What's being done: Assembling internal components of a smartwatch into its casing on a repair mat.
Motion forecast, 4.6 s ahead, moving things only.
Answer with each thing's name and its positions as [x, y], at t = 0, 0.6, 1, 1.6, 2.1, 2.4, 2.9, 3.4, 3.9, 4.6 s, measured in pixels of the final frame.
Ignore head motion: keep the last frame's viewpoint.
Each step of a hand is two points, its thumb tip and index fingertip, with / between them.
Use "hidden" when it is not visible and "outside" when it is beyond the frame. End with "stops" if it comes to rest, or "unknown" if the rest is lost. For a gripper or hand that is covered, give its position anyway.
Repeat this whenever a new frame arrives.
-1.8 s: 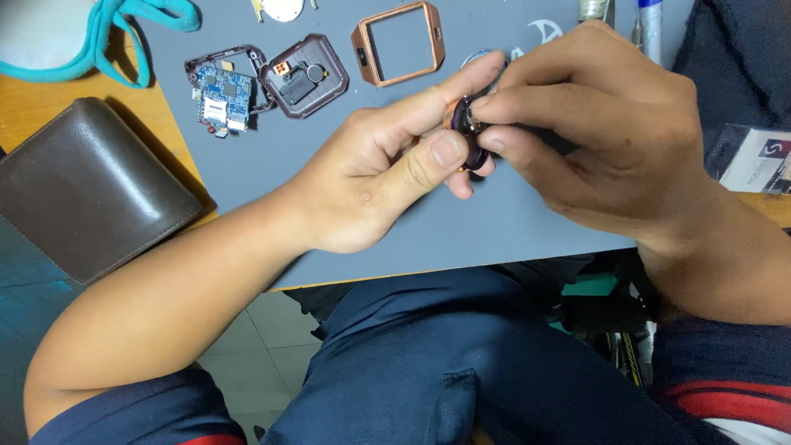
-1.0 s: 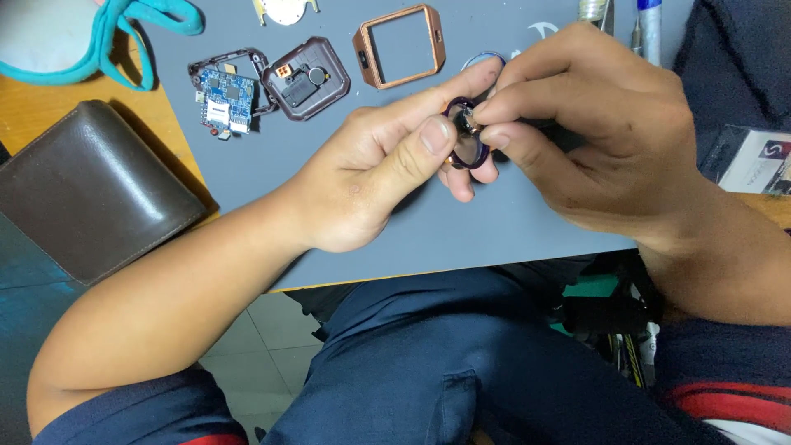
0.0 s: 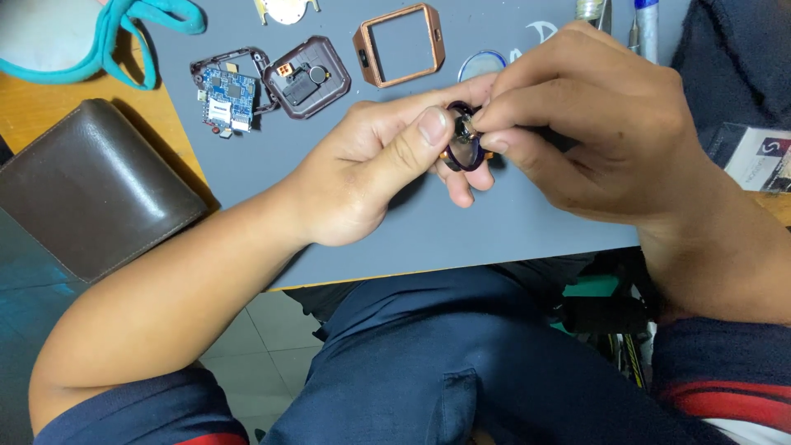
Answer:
round rose-gold watch case with purple rim: [463, 137] [464, 138] [467, 142] [464, 138] [464, 135] [454, 131] [465, 135] [466, 140] [465, 134] [482, 131]
left hand: [437, 126]/[498, 85] [443, 131]/[498, 83] [450, 142]/[497, 78] [444, 133]/[506, 75] [439, 136]/[491, 73] [429, 122]/[486, 70] [440, 147]/[486, 68] [442, 151]/[488, 69] [458, 169]/[483, 63] [476, 179]/[506, 69]
right hand: [493, 121]/[482, 122] [486, 124]/[484, 122] [482, 127]/[482, 110] [490, 122]/[481, 117] [496, 118]/[485, 130] [496, 130]/[488, 130] [501, 133]/[485, 128] [501, 145]/[489, 128] [500, 140]/[492, 123] [508, 129]/[519, 123]

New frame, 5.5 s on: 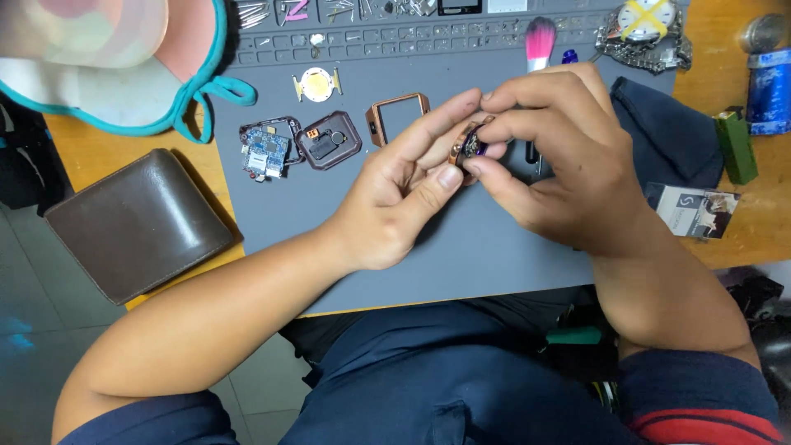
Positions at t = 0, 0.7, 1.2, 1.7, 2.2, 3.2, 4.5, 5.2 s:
left hand: [454, 174]/[470, 98] [461, 181]/[475, 111] [463, 182]/[479, 121] [463, 182]/[470, 114] stops
right hand: [470, 142]/[486, 138] [471, 151]/[490, 146] [472, 149]/[489, 143] [492, 137]/[495, 139] [494, 135]/[497, 139] [489, 134]/[490, 141] [492, 130]/[489, 142] [482, 140]/[486, 145]

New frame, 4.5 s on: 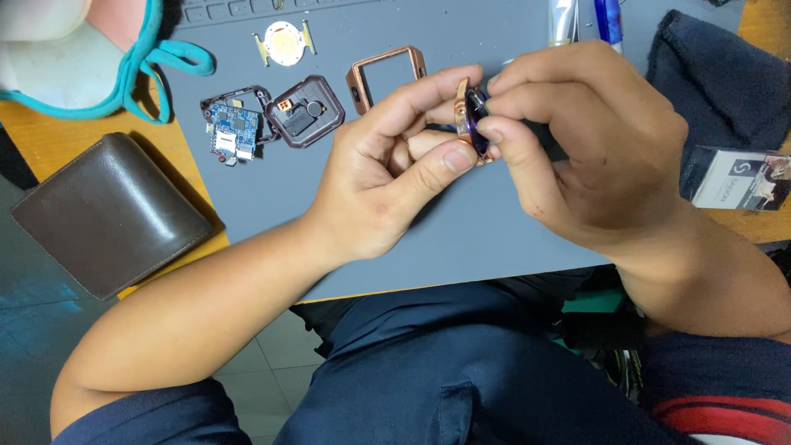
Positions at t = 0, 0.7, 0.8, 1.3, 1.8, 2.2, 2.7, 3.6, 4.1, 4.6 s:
round rose-gold watch case with purple rim: [472, 120] [473, 123] [472, 124] [470, 123] [469, 128] [469, 128] [449, 132] [453, 145] [457, 146] [445, 139]
left hand: [460, 156]/[467, 74] [461, 158]/[470, 72] [461, 158]/[470, 74] [449, 150]/[470, 72] [446, 151]/[473, 81] [446, 146]/[473, 78] [452, 150]/[478, 91] [458, 162]/[464, 122] [452, 160]/[460, 134] [444, 154]/[460, 102]
right hand: [499, 98]/[495, 114] [485, 113]/[490, 118] [483, 113]/[491, 118] [508, 112]/[486, 118] [495, 108]/[487, 116] [488, 109]/[484, 120] [524, 124]/[472, 128] [479, 132]/[481, 126] [474, 146]/[482, 127] [460, 135]/[466, 144]

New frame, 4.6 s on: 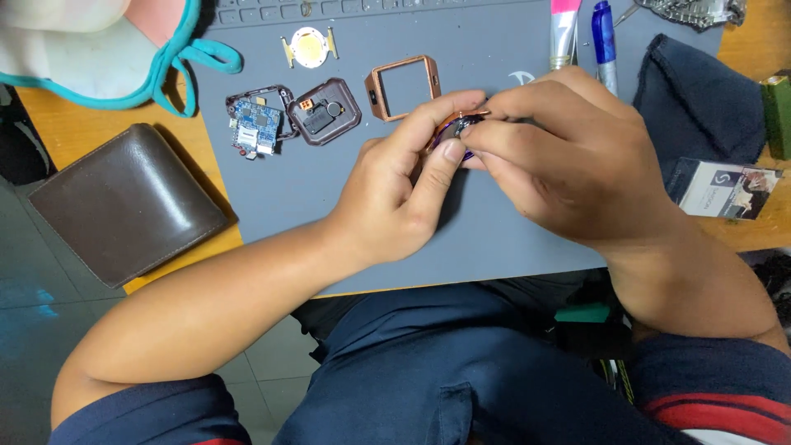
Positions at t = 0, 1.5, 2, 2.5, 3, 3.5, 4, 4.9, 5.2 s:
round rose-gold watch case with purple rim: [457, 132] [462, 158] [470, 157] stops
white cylindrical parcel with shipping label: hidden hidden outside outside [546, 27] [539, 64] [519, 89] stops
left hand: [457, 145]/[472, 99] [455, 163]/[486, 133] [468, 162]/[497, 136] [469, 161]/[497, 135] [470, 164]/[499, 139] [470, 163]/[498, 137] [466, 161]/[494, 140] [466, 160]/[494, 146] [466, 160]/[495, 150]

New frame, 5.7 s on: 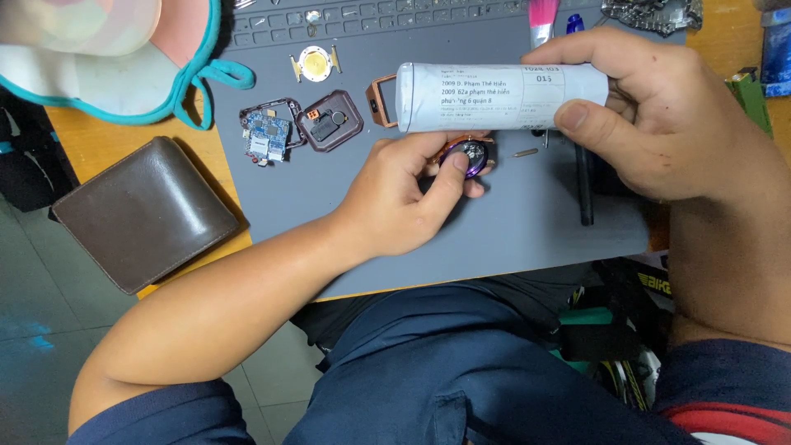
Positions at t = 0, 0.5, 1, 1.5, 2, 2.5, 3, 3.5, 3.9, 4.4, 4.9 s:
white cylindrical parcel with shipping label: [502, 98] [500, 96] [494, 96] [502, 96] [503, 94] [502, 94] [507, 89] [507, 83] [508, 75] [513, 74] [532, 62]
left hand: [462, 156]/[485, 148] [462, 157]/[486, 148] [461, 154]/[479, 157] [465, 158]/[489, 138] stops
right hand: [562, 110]/[538, 59] [562, 109]/[532, 59] [550, 127]/[527, 66] [564, 103]/[528, 56] [580, 78]/[530, 60] [571, 82]/[523, 65] [551, 127]/[550, 44] [541, 105]/[564, 45] [541, 104]/[564, 38] [543, 104]/[569, 41] [556, 95]/[593, 34]

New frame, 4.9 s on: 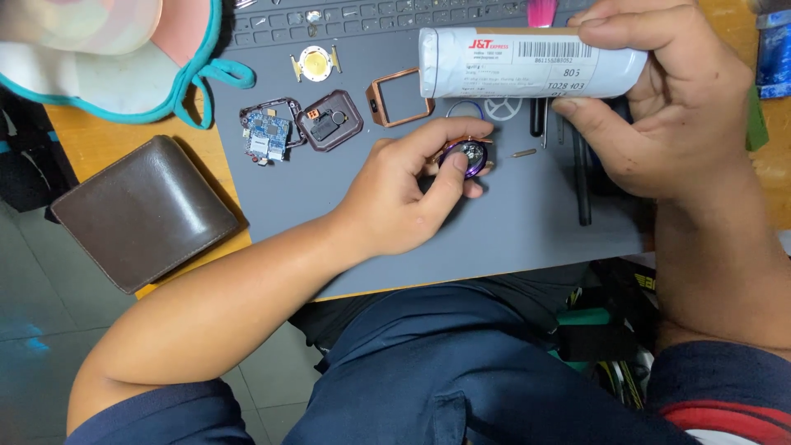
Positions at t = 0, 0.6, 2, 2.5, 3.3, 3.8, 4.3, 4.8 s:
round rose-gold watch case with purple rim: [465, 158] [464, 154] [468, 164] [467, 162] [466, 162] [465, 161] [458, 150] [446, 138]
white cylindrical parcel with shipping label: [531, 63] [552, 52] [557, 95] [532, 77] [528, 88] [565, 50] hidden hidden
left hand: [465, 157]/[489, 134] [461, 153]/[486, 131] [467, 163]/[495, 140] [466, 161]/[493, 138] [466, 161]/[493, 138] [466, 161]/[492, 137] [462, 155]/[479, 126] [450, 141]/[468, 120]
right hand: [555, 96]/[591, 36] [572, 88]/[620, 26] [561, 85]/[581, 36] [552, 110]/[582, 33] [553, 120]/[570, 43] [593, 88]/[620, 19] unknown

